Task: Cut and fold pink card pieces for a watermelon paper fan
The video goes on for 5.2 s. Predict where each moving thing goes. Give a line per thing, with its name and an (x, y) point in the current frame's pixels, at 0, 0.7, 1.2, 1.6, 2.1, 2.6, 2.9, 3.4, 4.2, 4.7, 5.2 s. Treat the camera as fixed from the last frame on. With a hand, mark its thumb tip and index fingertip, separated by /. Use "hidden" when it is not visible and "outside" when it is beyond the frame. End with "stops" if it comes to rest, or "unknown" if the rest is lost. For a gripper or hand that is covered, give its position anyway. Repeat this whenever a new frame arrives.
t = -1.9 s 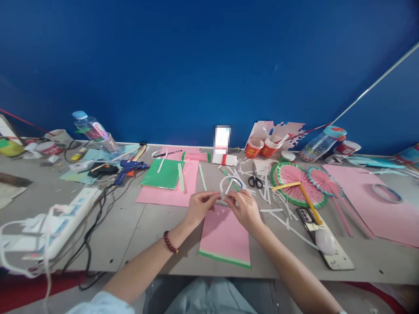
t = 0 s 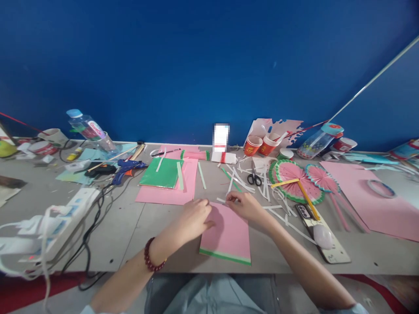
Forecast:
pink card with green edge: (226, 233) (237, 220) stops
left hand: (213, 222)/(209, 218) (230, 237)/(226, 213) stops
right hand: (229, 202)/(227, 206) (225, 198)/(225, 202) stops

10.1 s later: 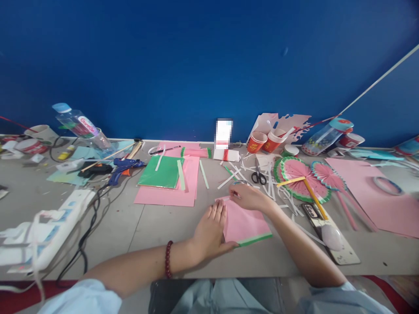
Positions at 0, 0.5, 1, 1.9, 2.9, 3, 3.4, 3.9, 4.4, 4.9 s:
left hand: (239, 246)/(225, 207) (239, 245)/(226, 207) (239, 245)/(226, 207) (227, 224)/(229, 213) (233, 225)/(232, 208) (233, 226)/(232, 208) (234, 227)/(231, 209) (234, 227)/(232, 212) (234, 228)/(236, 208) (232, 229)/(234, 208)

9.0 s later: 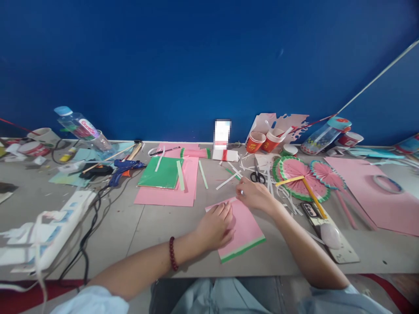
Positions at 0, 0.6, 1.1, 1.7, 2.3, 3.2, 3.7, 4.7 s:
roll of white double-sided tape: hidden hidden (257, 201) (258, 201) (259, 203) (255, 196) (253, 195) (249, 193)
left hand: (234, 231)/(233, 208) (234, 232)/(233, 210) (235, 231)/(234, 209) (233, 232)/(234, 210) (233, 232)/(233, 210) (232, 230)/(240, 212) stops

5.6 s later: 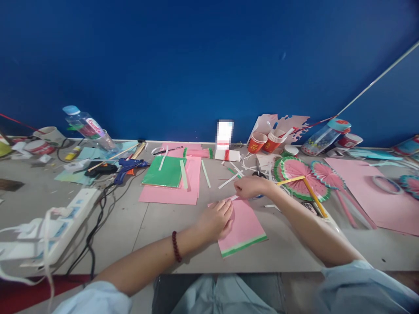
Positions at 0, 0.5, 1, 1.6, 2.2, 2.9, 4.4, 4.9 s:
pink card with green edge: (237, 224) (237, 224) (237, 225) (237, 224) (237, 224) (237, 224) (236, 234) (235, 233)

